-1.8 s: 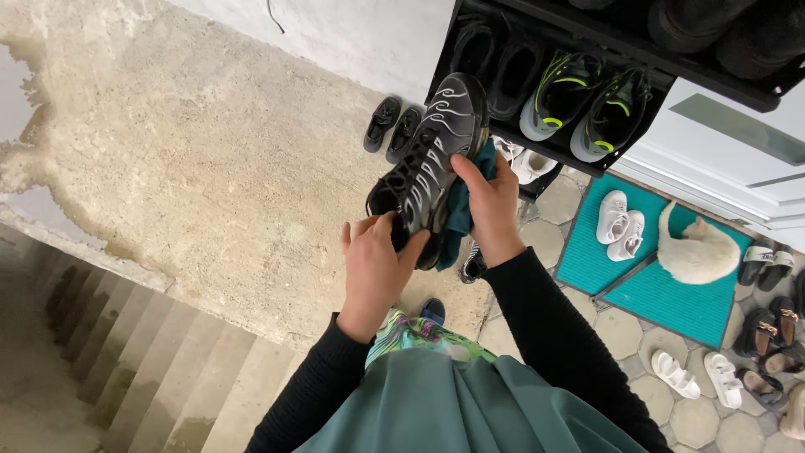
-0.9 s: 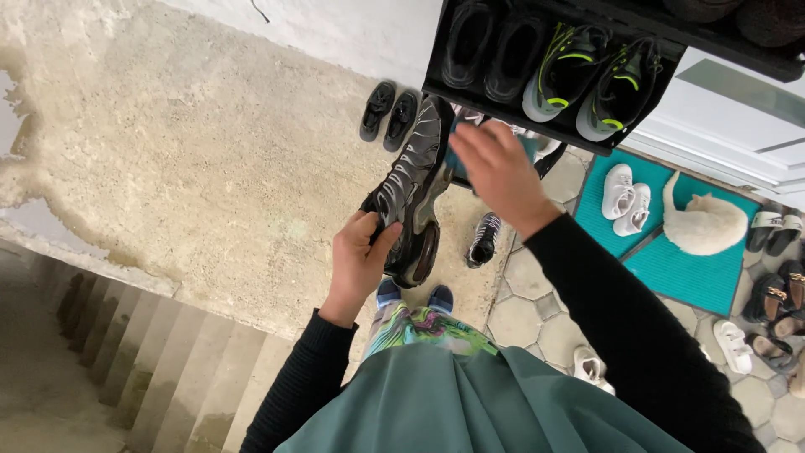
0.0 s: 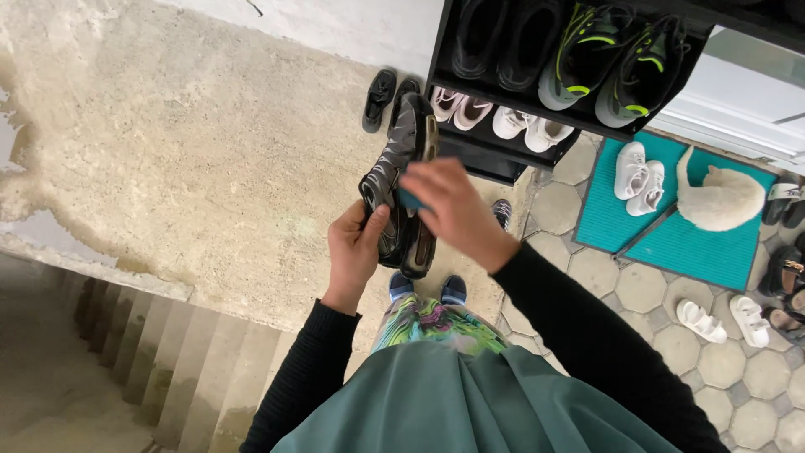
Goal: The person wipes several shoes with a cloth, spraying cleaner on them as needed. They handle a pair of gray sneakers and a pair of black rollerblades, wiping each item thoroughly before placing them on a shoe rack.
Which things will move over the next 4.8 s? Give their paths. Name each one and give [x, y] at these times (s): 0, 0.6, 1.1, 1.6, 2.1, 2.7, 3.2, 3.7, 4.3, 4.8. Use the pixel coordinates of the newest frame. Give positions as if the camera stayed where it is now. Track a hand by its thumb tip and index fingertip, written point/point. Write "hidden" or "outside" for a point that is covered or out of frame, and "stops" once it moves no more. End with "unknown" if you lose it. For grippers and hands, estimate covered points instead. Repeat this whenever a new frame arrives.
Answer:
gray and black sneaker: [402, 180] [419, 230] [436, 237] [443, 211] [442, 166] [432, 155] hidden hidden hidden hidden
gray and black sneaker: [501, 214] [501, 214] [501, 214] [501, 214] [501, 214] [501, 214] [516, 247] [466, 244] [445, 235] [446, 236]
teal cloth: [411, 198] [445, 182] [445, 241] [500, 284] [481, 277] [494, 279] [521, 298] [483, 290] [475, 253] [485, 243]
blue spray bottle with red nozzle: hidden hidden [401, 215] [401, 215] [401, 215] [401, 215] [401, 215] [416, 239] [408, 258] [404, 266]
left hand: [383, 207]/[380, 231] [403, 241]/[398, 256] [419, 233]/[414, 252] [440, 237]/[439, 234] [440, 190]/[440, 184] [449, 161]/[447, 161] [384, 269]/[361, 244] [429, 257]/[424, 243] [429, 267]/[423, 260] [422, 271]/[420, 265]
right hand: [416, 205]/[400, 181] [441, 184]/[434, 154] [444, 250]/[434, 225] [509, 266]/[505, 260] [489, 265]/[489, 259] [497, 263]/[497, 259] [521, 275]/[535, 269] [486, 270]/[486, 269] [476, 254]/[468, 242] [472, 249]/[463, 243]

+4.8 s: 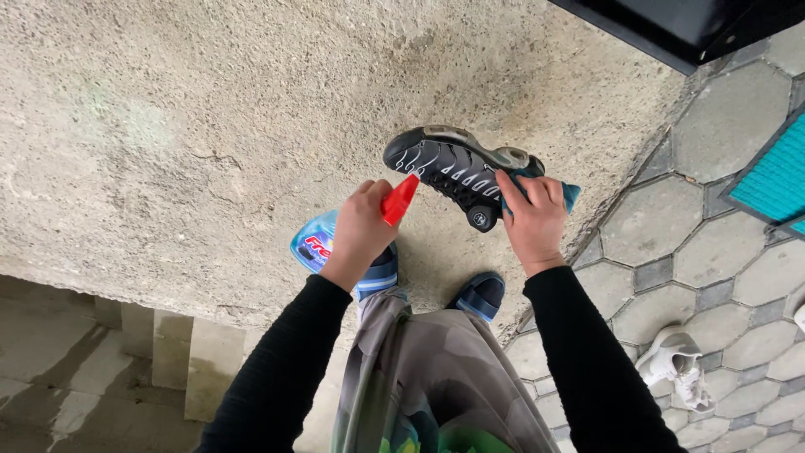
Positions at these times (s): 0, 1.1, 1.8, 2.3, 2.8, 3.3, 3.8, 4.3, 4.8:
teal cloth: [547, 189] [453, 271] outside hidden hidden hidden hidden hidden hidden
blue spray bottle with red nozzle: [346, 229] [342, 151] hidden hidden hidden hidden hidden hidden hidden
left hand: [393, 216]/[390, 202] [378, 234]/[395, 243] unknown
right hand: [511, 189]/[498, 174] [494, 227]/[492, 222] unknown

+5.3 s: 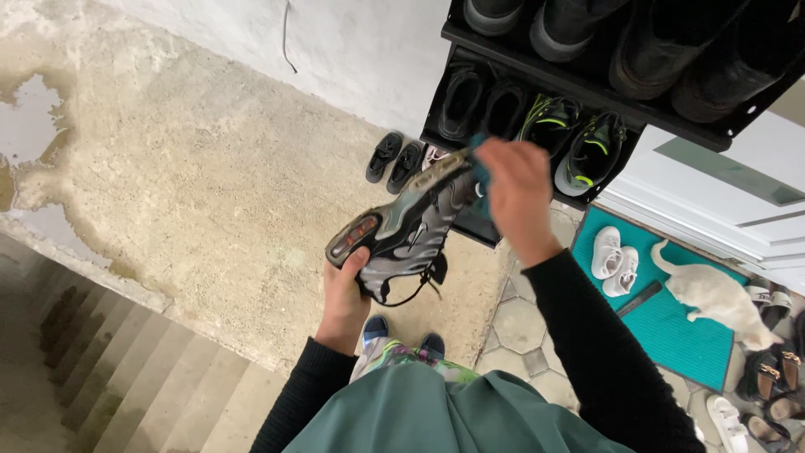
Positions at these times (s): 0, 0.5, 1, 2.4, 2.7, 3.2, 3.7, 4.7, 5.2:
gray and black sneaker: [409, 226] [421, 201] [420, 218] [419, 219] [423, 226] [419, 205] [417, 206] [411, 213] [418, 224]
teal cloth: [481, 166] [451, 227] [503, 163] [457, 213] [505, 173] [434, 234] [471, 188] [460, 192] [455, 192]
left hand: [371, 241]/[358, 229] [366, 231]/[364, 225] [354, 222]/[380, 225] [392, 256]/[389, 241] [390, 251]/[382, 243] [386, 233]/[380, 236] [393, 213]/[393, 218] [433, 262]/[412, 221] [436, 269]/[418, 227]
right hand: [500, 168]/[481, 149] [397, 241]/[382, 238] [507, 146]/[505, 118] [427, 227]/[409, 208] [510, 136]/[504, 121] [421, 252]/[406, 228] [446, 193]/[469, 157] [450, 176]/[452, 142] [460, 181]/[445, 166]

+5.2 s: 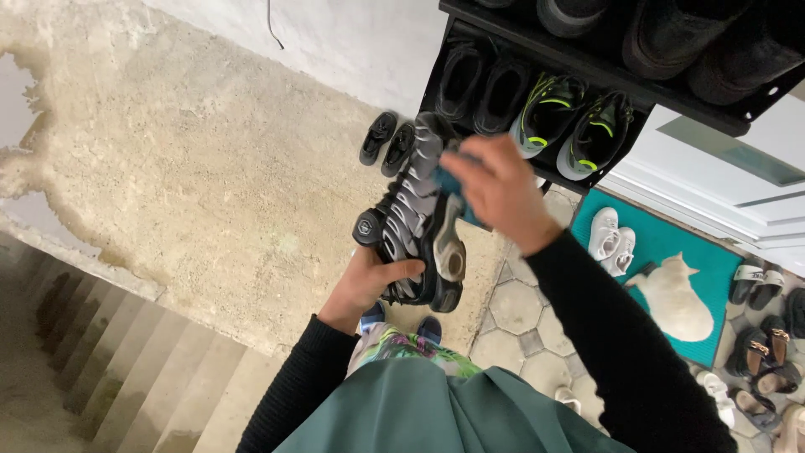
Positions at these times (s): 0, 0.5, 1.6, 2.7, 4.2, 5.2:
gray and black sneaker: [415, 216] [418, 224] [370, 173] [372, 169] [413, 202] [395, 206]
teal cloth: [453, 182] [463, 176] [423, 236] [427, 242] [431, 279] [440, 252]
left hand: [433, 263]/[415, 219] [434, 272]/[415, 229] [391, 208]/[383, 209] [387, 196]/[376, 194] [368, 207]/[388, 232] [351, 209]/[376, 228]
right hand: [459, 171]/[442, 155] [453, 167]/[448, 142] [422, 253]/[409, 244] [431, 251]/[417, 242] [410, 239]/[398, 227] [430, 211]/[424, 200]

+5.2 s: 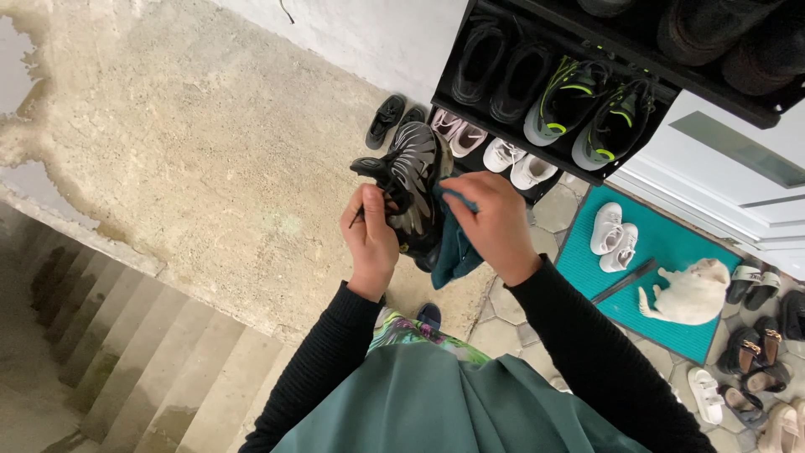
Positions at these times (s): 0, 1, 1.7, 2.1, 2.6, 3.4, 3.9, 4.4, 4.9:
gray and black sneaker: [410, 189] [406, 174] [413, 174] [402, 190] [422, 192] [416, 178] [414, 223] [448, 222] [459, 235]
teal cloth: [455, 239] [426, 214] [476, 178] [452, 210] [464, 205] [440, 182] [432, 177] [475, 251] [490, 302]
left hand: [365, 190]/[389, 211] [423, 227]/[423, 198] [422, 223]/[420, 197] [410, 203]/[407, 190] [426, 190]/[423, 189] [398, 184]/[405, 193] [411, 199]/[415, 208] [402, 217]/[420, 219] [460, 271]/[452, 263]
right hand: [447, 195]/[442, 184] [423, 236]/[409, 224] [473, 171]/[467, 158] [442, 236]/[429, 221] [455, 223]/[447, 210] [430, 209]/[417, 195] [415, 196]/[406, 181] [452, 269]/[444, 252] [491, 303]/[497, 290]

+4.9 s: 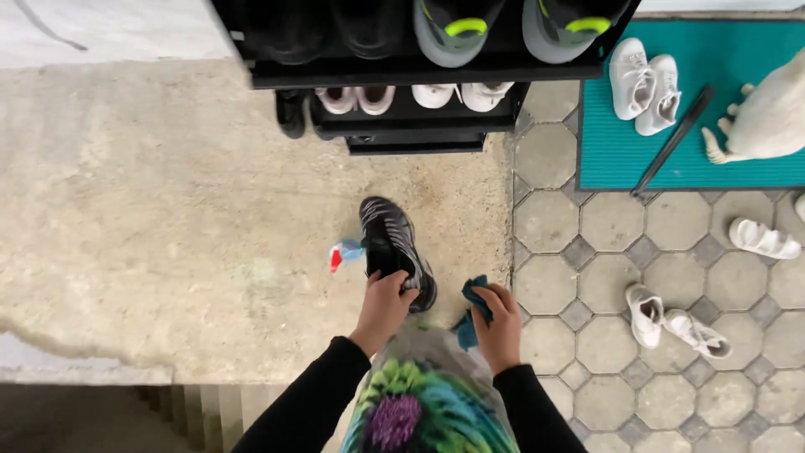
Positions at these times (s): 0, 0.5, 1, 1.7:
gray and black sneaker: [395, 249] [393, 169] [377, 168] [391, 152]
teal cloth: [473, 308] [451, 292] [459, 303] [463, 308]
left hand: [420, 289]/[409, 279] [397, 201]/[397, 201] [373, 171]/[376, 163] [419, 289]/[417, 272]
right hand: [475, 308]/[475, 290] [463, 279]/[465, 273] [468, 289]/[469, 281] [477, 296]/[482, 290]

